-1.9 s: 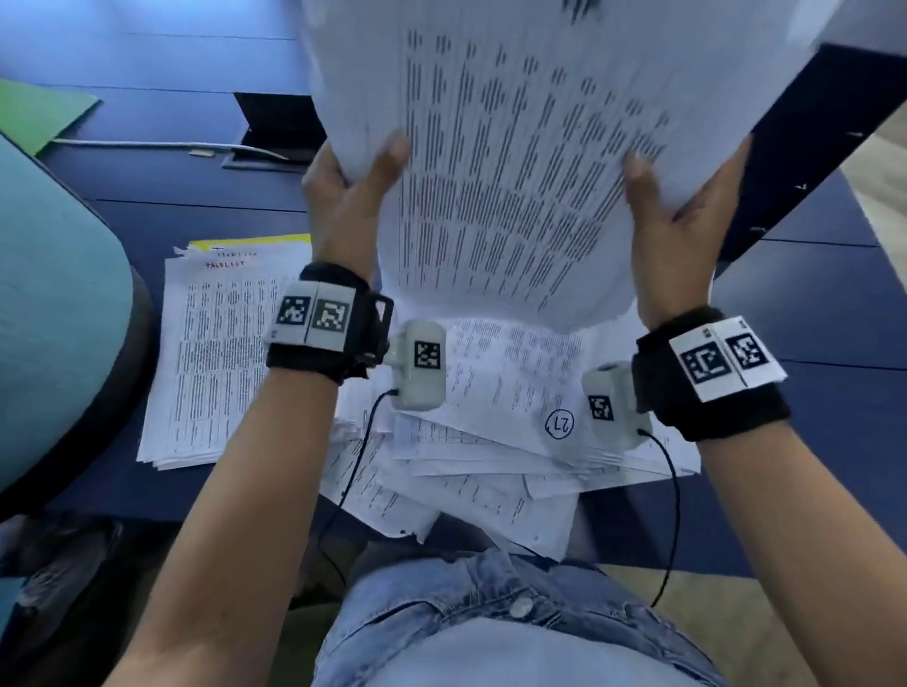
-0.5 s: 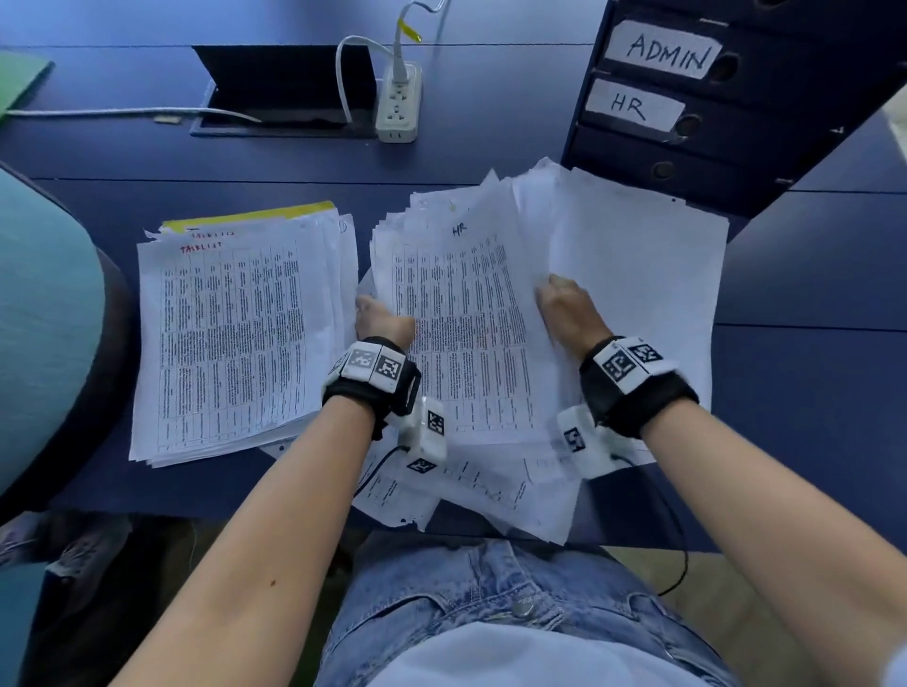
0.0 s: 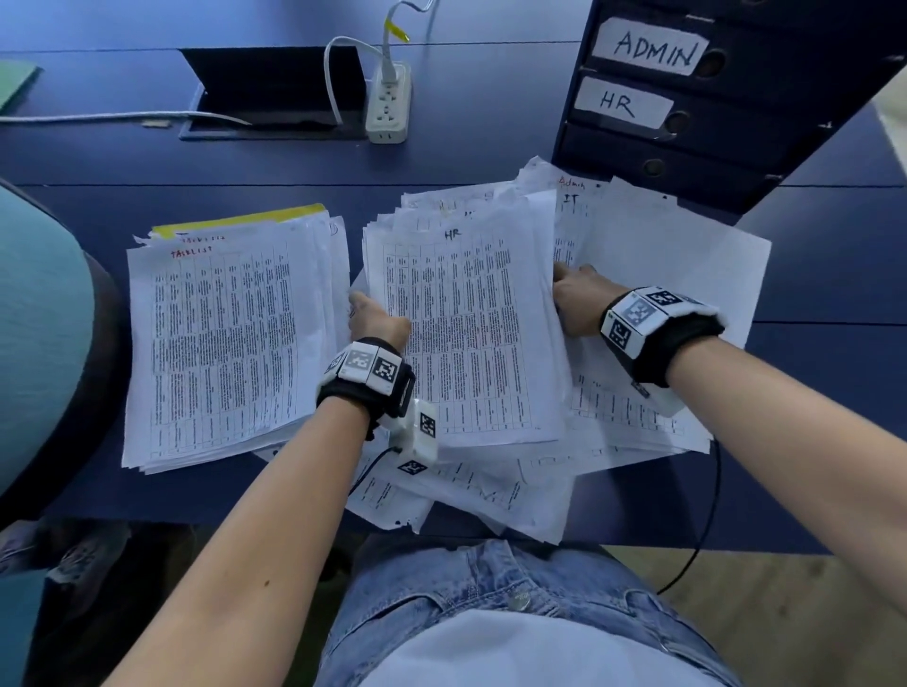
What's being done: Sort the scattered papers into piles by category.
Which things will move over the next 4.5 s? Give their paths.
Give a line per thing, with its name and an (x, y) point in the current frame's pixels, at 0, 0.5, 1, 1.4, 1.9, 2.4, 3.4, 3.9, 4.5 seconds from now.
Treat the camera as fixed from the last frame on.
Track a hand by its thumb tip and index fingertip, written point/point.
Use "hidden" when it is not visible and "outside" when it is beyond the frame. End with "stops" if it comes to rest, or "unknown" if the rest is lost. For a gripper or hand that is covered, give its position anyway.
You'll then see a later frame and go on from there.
stack of printed papers marked H.R: (461, 326) (453, 324) (472, 316) (471, 308) (450, 158) (477, 224) (253, 330) (228, 325) (234, 341)
stack of printed papers marked HR: hidden (654, 311) (654, 311) (654, 311) (654, 311) (654, 311) (654, 311) (654, 311) (558, 284)
left hand: (396, 325)/(359, 300) (415, 312)/(374, 277) (404, 321)/(407, 330) (430, 335)/(371, 310) (360, 195)/(344, 194) (404, 244)/(389, 228) (146, 328)/(130, 316) (271, 295)/(244, 253) (409, 320)/(396, 309)
right hand: (560, 315)/(545, 301) (527, 160)/(510, 163) (598, 306)/(570, 297) (516, 314)/(532, 319) (532, 209)/(551, 174) (553, 202)/(584, 200) (285, 354)/(319, 319) (446, 318)/(497, 283) (573, 306)/(550, 272)

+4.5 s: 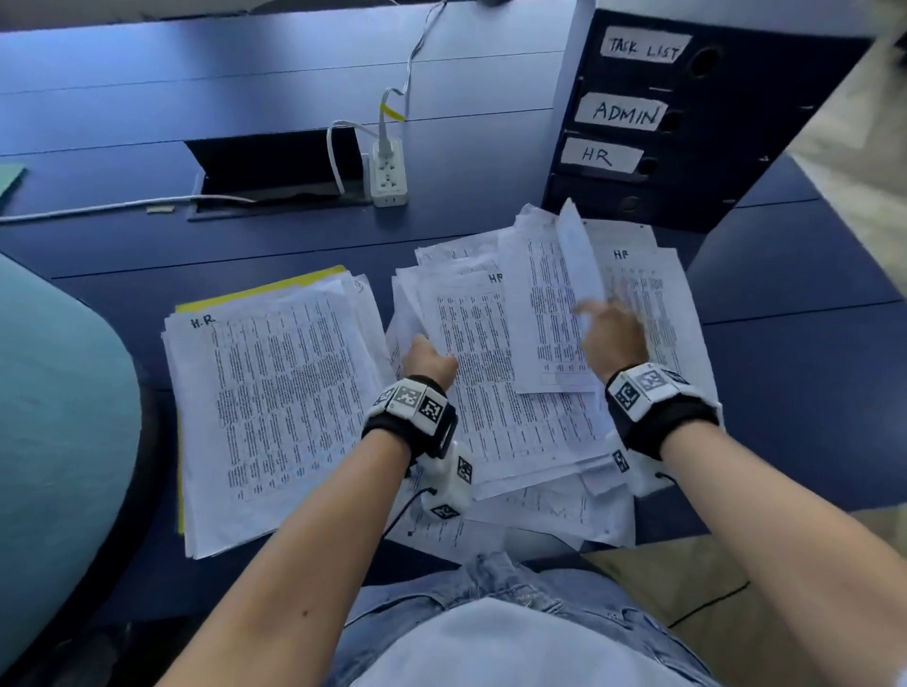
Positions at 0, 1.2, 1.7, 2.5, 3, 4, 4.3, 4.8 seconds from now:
stack of printed papers marked HR: (564, 312) (516, 364) (497, 351) (567, 364) (553, 287) (517, 239) (498, 330) (469, 328)
left hand: (451, 359)/(433, 352) (455, 297)/(432, 333) (465, 347)/(424, 350) (545, 353)/(484, 336) (534, 289)/(484, 306) (470, 303)/(457, 304) (457, 367)/(423, 356) (447, 365)/(397, 355)
right hand: (603, 325)/(574, 300) (590, 295)/(597, 297) (556, 337)/(553, 305) (631, 349)/(635, 333) (658, 256)/(646, 249) (605, 271)/(610, 260) (570, 315)/(573, 307) (518, 298)/(510, 285)

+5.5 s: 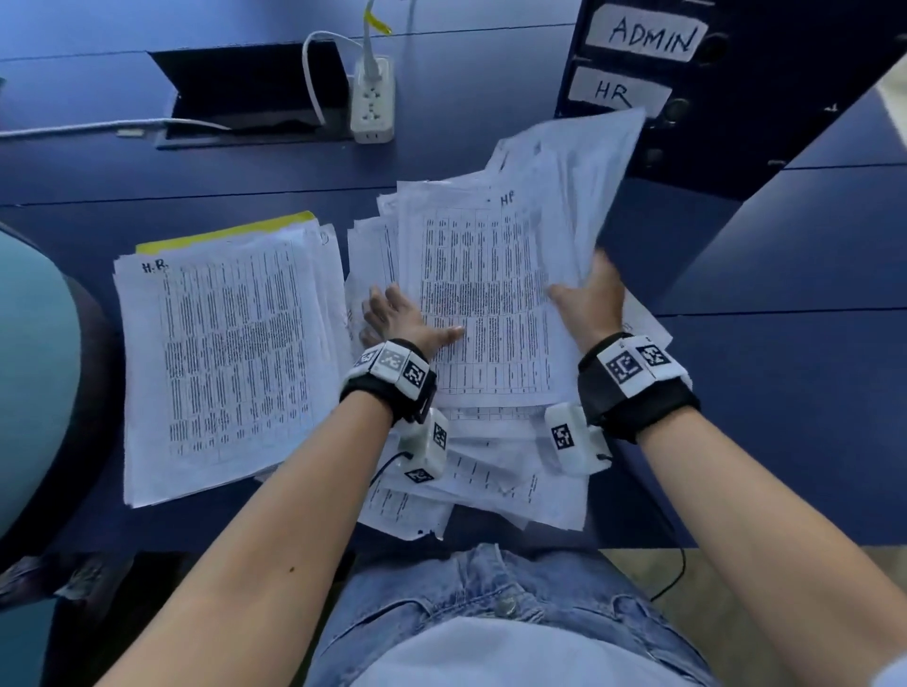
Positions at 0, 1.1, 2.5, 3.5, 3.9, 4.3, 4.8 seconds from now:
stack of printed papers marked HR: (489, 295) (499, 212) (217, 346) (224, 362) stops
stack of printed papers marked admin: hidden hidden (438, 319) (394, 302) (457, 299) (463, 225) (499, 285)
left hand: (466, 329)/(388, 287) (430, 174)/(390, 152) (115, 343)/(126, 338) (347, 332)/(326, 276) (366, 346)/(357, 284) (369, 329)/(359, 286) (406, 292)/(393, 302)
right hand: (554, 282)/(577, 246) (614, 141)/(648, 131) (294, 343)/(307, 331) (451, 299)/(459, 300) (526, 313)/(563, 305) (542, 240)/(537, 240) (580, 279)/(581, 275)

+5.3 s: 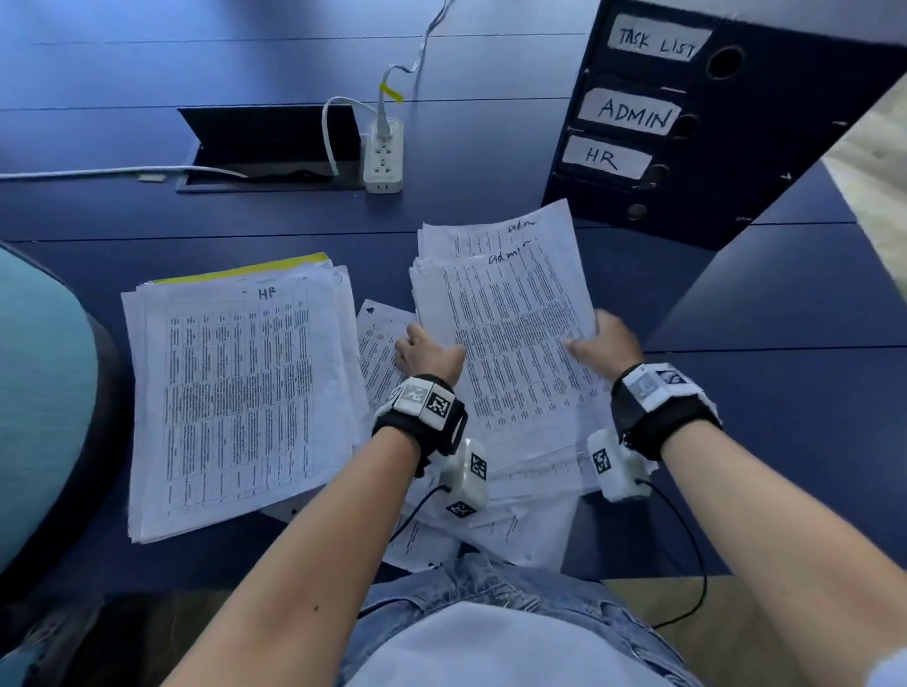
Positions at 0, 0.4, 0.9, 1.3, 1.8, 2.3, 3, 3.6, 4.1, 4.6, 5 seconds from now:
stack of printed papers marked admin: (507, 340) (542, 306) (556, 127) (524, 263) (555, 379) (540, 338) (485, 300) (504, 310) (520, 232) (508, 260) (470, 278)
left hand: (458, 350)/(420, 332) (462, 305)/(464, 278) (412, 93)/(388, 71) (440, 247)/(421, 234) (498, 367)/(455, 323) (473, 313)/(461, 300) (422, 298)/(391, 298) (441, 331)/(419, 338) (442, 262)/(441, 252) (423, 244)/(395, 219) (371, 229)/(361, 204)
right hand: (563, 340)/(580, 322) (567, 315)/(600, 309) (660, 153)/(679, 134) (604, 248)/(605, 223) (607, 352)/(607, 345) (601, 316)/(615, 315) (535, 324)/(542, 307) (553, 295)/(581, 304) (562, 271)/(579, 249) (569, 230)/(615, 202) (551, 246)/(566, 244)

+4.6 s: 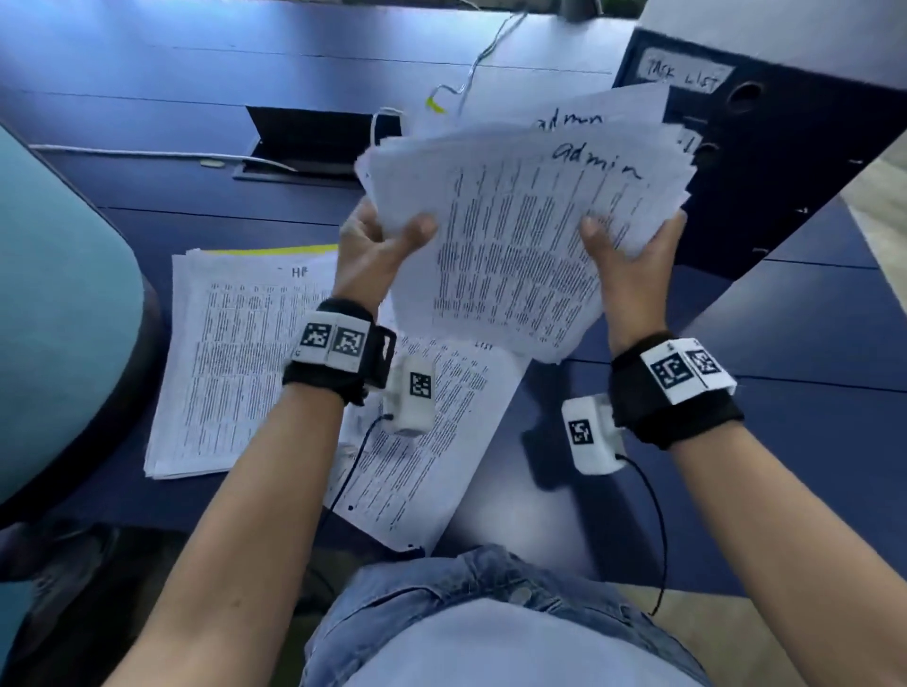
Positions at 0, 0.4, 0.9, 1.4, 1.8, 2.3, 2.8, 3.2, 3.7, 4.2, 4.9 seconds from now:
stack of printed papers marked admin: (517, 238) (486, 255) (416, 405) (440, 296) (486, 190) (492, 211) (290, 319) (289, 353) (282, 355) (299, 218) (302, 245)
left hand: (445, 226)/(423, 202) (401, 209)/(395, 188) (367, 361)/(351, 350) (389, 291)/(362, 301) (380, 182)/(383, 158) (400, 232)/(393, 212) (183, 284)/(185, 292) (248, 340)/(182, 343) (241, 333)/(203, 354) (217, 242)/(208, 209) (204, 106)/(165, 36)
right hand: (579, 226)/(625, 206) (563, 244)/(578, 245) (458, 390)/(479, 392) (500, 292)/(489, 267) (561, 206)/(623, 171) (576, 225)/(589, 228) (347, 328)/(355, 321) (312, 350)/(366, 344) (321, 344)/(359, 330) (371, 251)/(387, 236) (344, 157)/(380, 94)

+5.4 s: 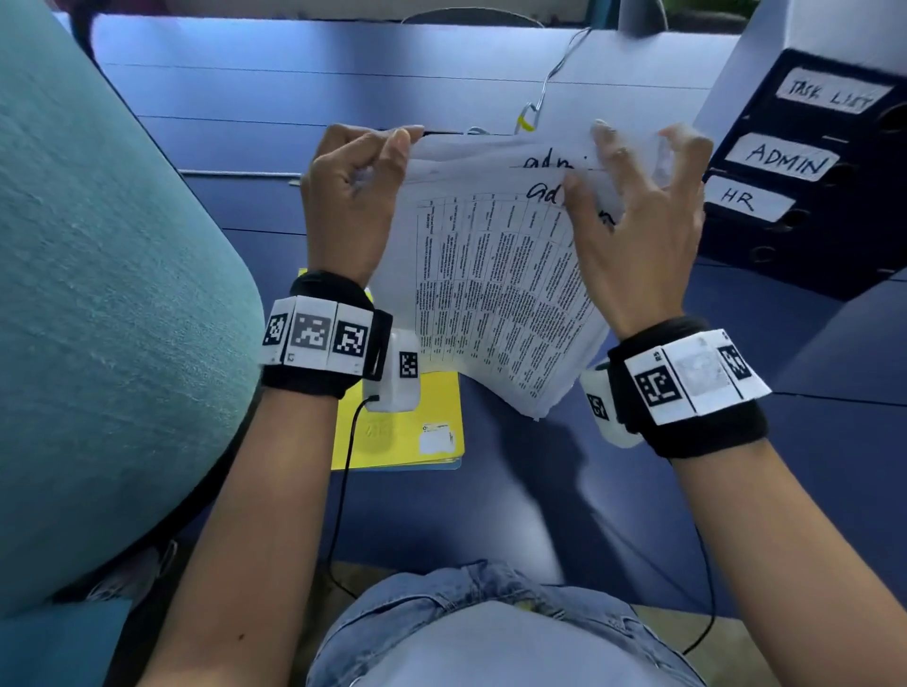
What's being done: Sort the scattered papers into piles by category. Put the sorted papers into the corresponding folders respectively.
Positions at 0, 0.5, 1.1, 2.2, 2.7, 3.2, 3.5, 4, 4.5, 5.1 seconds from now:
stack of printed papers marked admin: (499, 269) (515, 252) (554, 261) (459, 412) (456, 413) (458, 418) (459, 419) (458, 420) stops
left hand: (393, 132)/(401, 109) (432, 223)/(412, 202) (479, 229)/(460, 194) (405, 361)/(374, 369) (424, 356)/(384, 292) (444, 377)/(433, 307) (440, 349)/(427, 306) (430, 324)/(418, 333) (432, 348)/(431, 322) (415, 333)/(408, 318)
right hand: (571, 173)/(596, 127) (602, 240)/(621, 212) (635, 220)/(674, 195) (518, 376)/(533, 358) (511, 373)/(535, 332) (525, 335)/(525, 305) (517, 313)/(524, 320) (496, 338)/(490, 319) (486, 367)/(473, 353) (475, 348)/(463, 329)

